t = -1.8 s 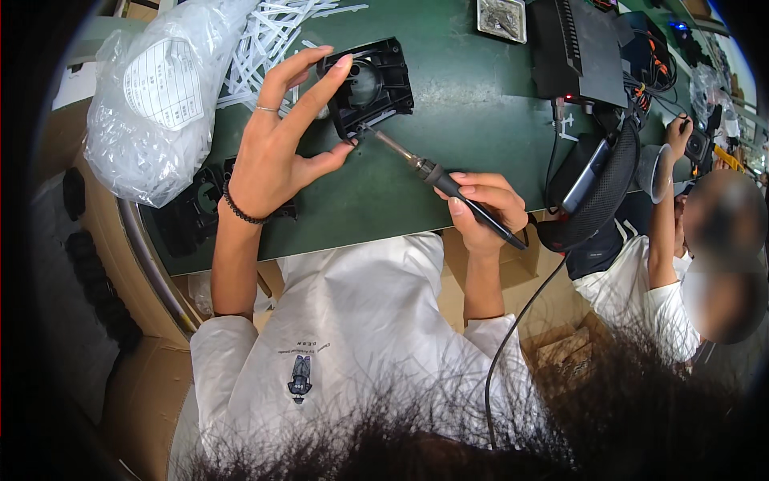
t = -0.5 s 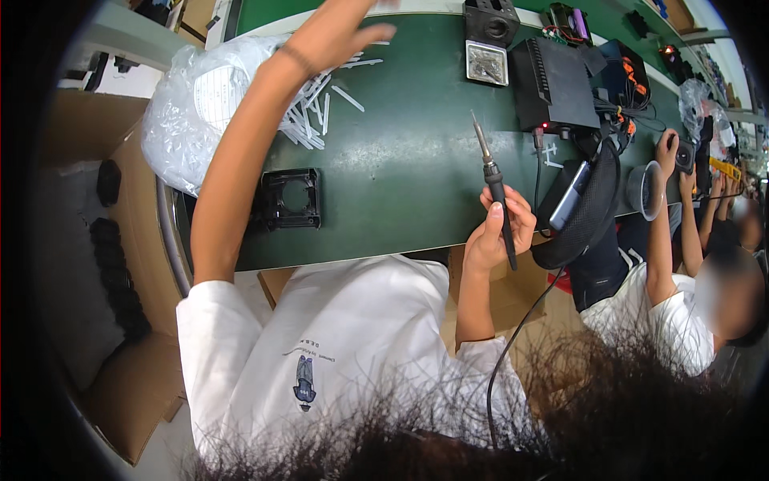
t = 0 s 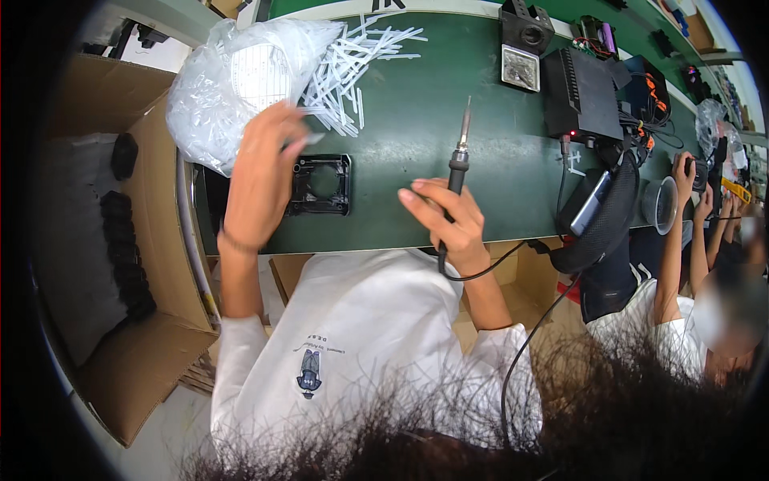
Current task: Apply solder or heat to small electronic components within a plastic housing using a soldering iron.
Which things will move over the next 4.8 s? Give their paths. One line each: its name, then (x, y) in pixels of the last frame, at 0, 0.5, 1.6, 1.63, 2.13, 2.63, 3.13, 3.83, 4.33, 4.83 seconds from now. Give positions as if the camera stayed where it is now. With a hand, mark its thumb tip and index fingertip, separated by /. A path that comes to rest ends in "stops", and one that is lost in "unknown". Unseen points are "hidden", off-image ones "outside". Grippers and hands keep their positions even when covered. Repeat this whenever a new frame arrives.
soldering iron: (459, 164) (447, 141) (503, 159) (503, 159) (503, 159) (501, 158) (502, 160) (501, 159) (493, 152) (492, 151)
black plastic housing: (321, 184) (389, 175) (418, 176) stops
translucent white plastic strip: (308, 139) (316, 208) (424, 207) (423, 207) (424, 208) (423, 207) (421, 207) (418, 206) stops
left hand: (291, 146)/(294, 135) (307, 210)/(309, 203) (395, 227)/(416, 210) (394, 228)/(417, 210) (392, 225)/(419, 208) (392, 226)/(424, 208) (394, 225)/(421, 204) (401, 216)/(412, 201) (400, 212)/(410, 202) (395, 212)/(403, 200)
right hand: (425, 207)/(403, 196) (398, 215)/(395, 182) (436, 216)/(438, 181) (436, 216)/(438, 181) (437, 216)/(439, 181) (438, 215)/(437, 182) (436, 216)/(438, 181) (436, 217)/(437, 181) (430, 215)/(432, 172) (431, 215)/(431, 171)

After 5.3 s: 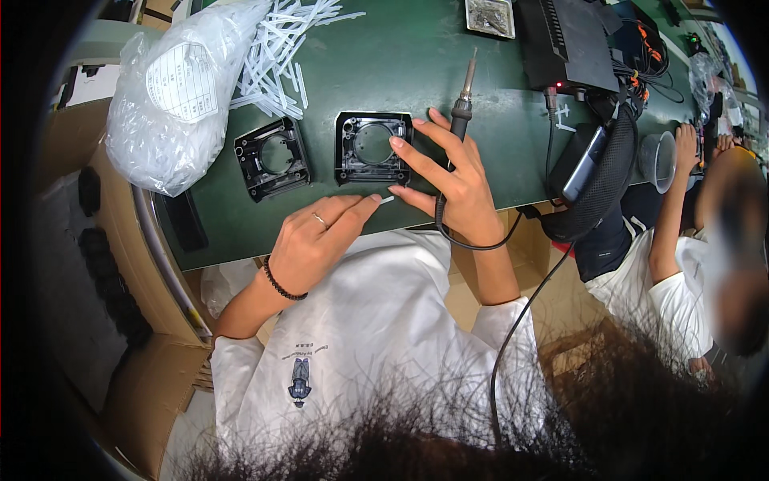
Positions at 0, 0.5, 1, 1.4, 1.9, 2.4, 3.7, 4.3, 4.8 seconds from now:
soldering iron: (461, 111) (463, 111) (461, 111) (461, 111) (459, 112) (483, 131) (419, 181) (425, 182) (433, 170)
black plastic housing: (374, 147) (374, 146) (373, 146) (372, 147) (372, 150) (376, 144) (347, 100) stops
translucent white plastic strip: (383, 201) (382, 181) (383, 182) (383, 182) (377, 182) (377, 176) (361, 128) stops
left hand: (360, 226)/(372, 200) (355, 204)/(381, 179) (358, 203)/(383, 180) (358, 205)/(383, 181) (338, 214)/(362, 184) (341, 180)/(364, 115) (338, 158)/(332, 82) stops
right hand: (402, 189)/(393, 144) (402, 190)/(391, 144) (401, 192)/(391, 144) (400, 192)/(390, 145) (401, 190)/(392, 147) (458, 215)/(459, 169) (424, 196)/(439, 189) (429, 194)/(444, 187) (440, 182)/(454, 178)

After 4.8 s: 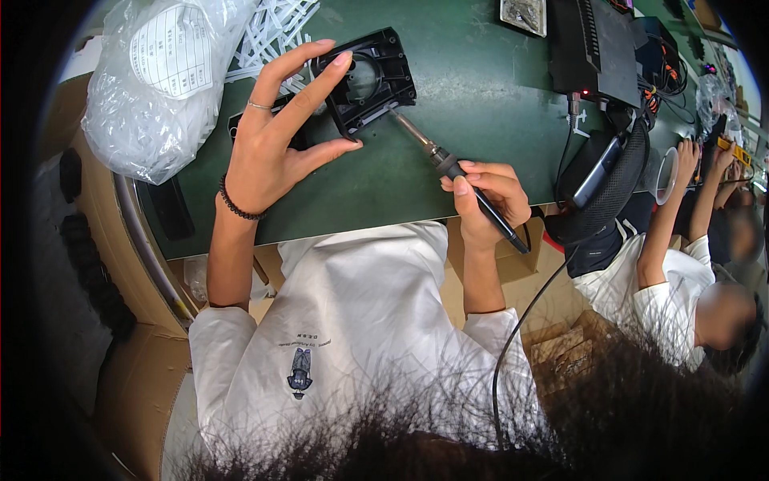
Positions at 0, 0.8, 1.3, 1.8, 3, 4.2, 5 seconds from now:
soldering iron: (447, 164) (488, 160) (487, 143) (465, 129) (434, 114) (474, 131) (408, 176)
black plastic housing: (365, 81) (367, 55) hidden hidden hidden hidden hidden
black plastic housing: (252, 135) (252, 135) (252, 135) (252, 135) (342, 149) (346, 123) (327, 92)
translucent white plastic strip: (377, 113) (378, 88) hidden hidden hidden hidden hidden
translucent white plastic strip: hidden hidden hidden (236, 143) (359, 182) (355, 157) (347, 121)
left hand: (348, 146)/(352, 58) (359, 104)/(350, 9) outside (233, 158)/(227, 146) (335, 205)/(357, 184) (325, 173)/(334, 96) (320, 147)/(307, 74)
right hand: (453, 176)/(469, 174) (490, 185)/(505, 184) (495, 171)/(507, 171) (421, 173)/(427, 152) (378, 188)/(368, 153) (510, 225)/(488, 162) (407, 196)/(431, 190)

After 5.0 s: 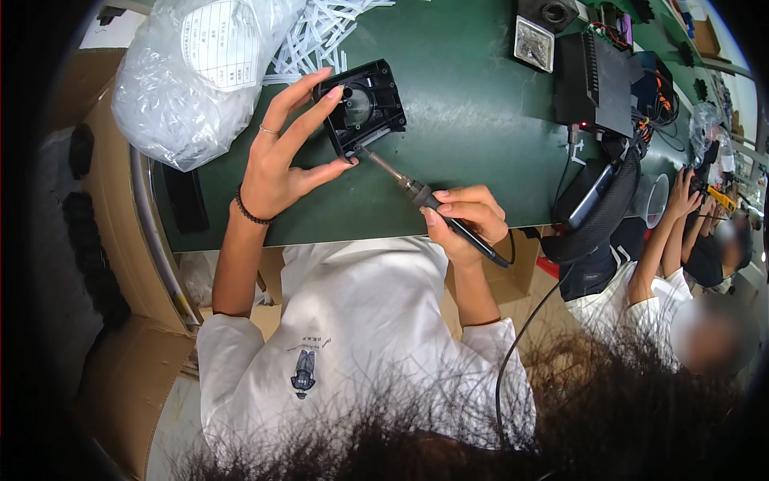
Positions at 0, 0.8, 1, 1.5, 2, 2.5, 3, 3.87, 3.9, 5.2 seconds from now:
soldering iron: (421, 194) (419, 195) (436, 193) (430, 188) (463, 183) (571, 134) (559, 15) stops
black plastic housing: (361, 108) (361, 110) (360, 110) (360, 109) (362, 105) outside stops
left hand: (343, 159)/(344, 89) (343, 160)/(347, 94) (344, 162)/(344, 93) (343, 161)/(346, 94) (350, 156)/(349, 82) (412, 17)/outside (246, 208)/(219, 168) (107, 175)/(77, 164) (106, 178)/(77, 164) (312, 200)/(320, 146)
right hand: (419, 211)/(442, 206) (421, 212)/(439, 208) (433, 206)/(454, 205) (429, 201)/(450, 202) (456, 203)/(477, 203) (561, 160)/(571, 150) (567, 50)/(555, 36) (597, 49)/(550, 34) (593, 44)/(546, 32) (351, 200)/(351, 99)

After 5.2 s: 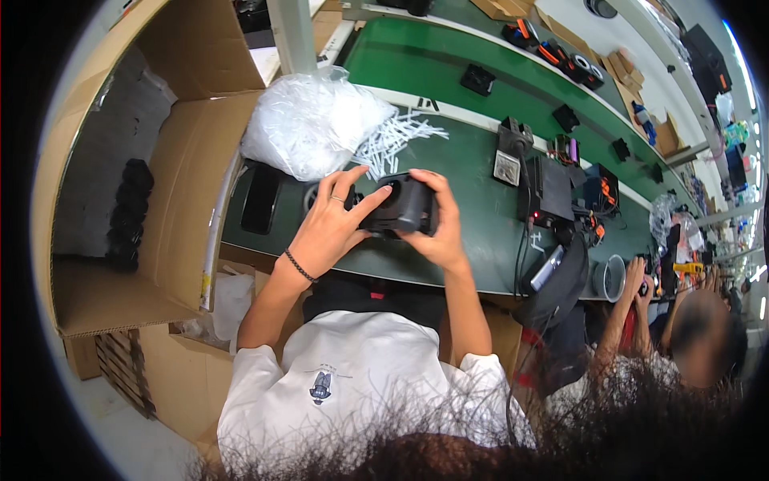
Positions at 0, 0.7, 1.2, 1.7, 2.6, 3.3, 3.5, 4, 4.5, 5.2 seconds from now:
black plastic housing: (408, 204) (452, 233) (451, 236) (451, 236) (451, 236) (450, 244) (450, 245) (447, 248) (457, 219) (458, 215)
black plastic housing: (377, 209) (403, 212) stops
black plastic housing: hidden (304, 234) (291, 228) (302, 216) stops
translucent white plastic strip: hidden hidden (395, 175) (446, 196) (450, 245) (436, 265) (436, 266) (437, 269) hidden hidden
left hand: (361, 236)/(386, 194) (298, 233)/(293, 208) (272, 224)/(274, 200) (388, 229)/(391, 197) (431, 257)/(455, 221) (415, 263)/(451, 222) (415, 263)/(451, 223) (415, 263)/(451, 222) (389, 173)/(405, 163) (406, 218)/(419, 204)
right hand: (392, 232)/(412, 171) (441, 253)/(464, 221) (402, 187)/(394, 180) (446, 205)/(448, 191) (462, 263)/(460, 250) (448, 286)/(436, 265) (449, 286)/(436, 267) (444, 293)/(443, 271) (453, 257)/(458, 236) (427, 229)/(424, 217)

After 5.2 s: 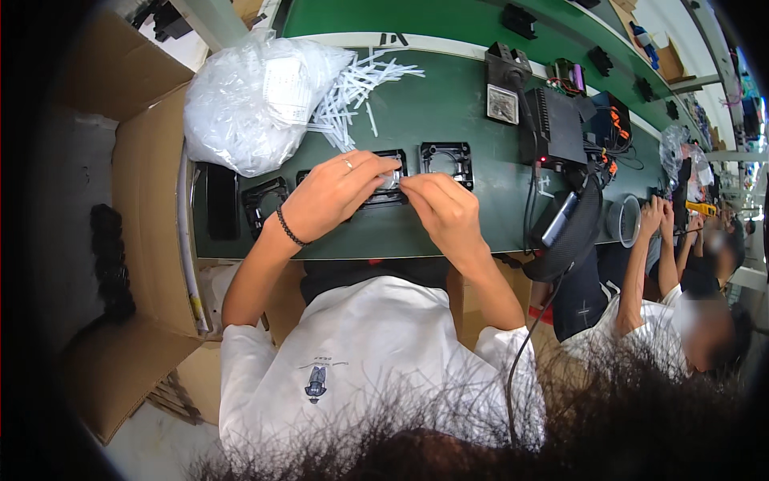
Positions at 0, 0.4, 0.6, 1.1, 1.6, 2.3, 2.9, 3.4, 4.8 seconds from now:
translucent white plastic strip: (394, 179) (378, 206) (379, 204) (383, 207) (388, 208) hidden hidden hidden hidden
translucent white plastic strip: hidden hidden hidden hidden hidden (369, 136) (318, 214) (323, 213) (331, 208)
left hand: (380, 188)/(392, 168) (356, 217)/(366, 154) (354, 213)/(364, 154) (361, 212)/(372, 158) (362, 214)/(375, 158) (329, 228)/(303, 184) (309, 233)/(301, 181) (308, 222)/(307, 175) (311, 221)/(304, 174)
right hand: (409, 194)/(403, 182) (405, 213)/(382, 203) (404, 212)/(384, 202) (409, 218)/(388, 204) (407, 219)/(387, 202) (370, 146)/(369, 126) (346, 225)/(330, 215) (348, 224)/(329, 214) (353, 135)/(356, 119)

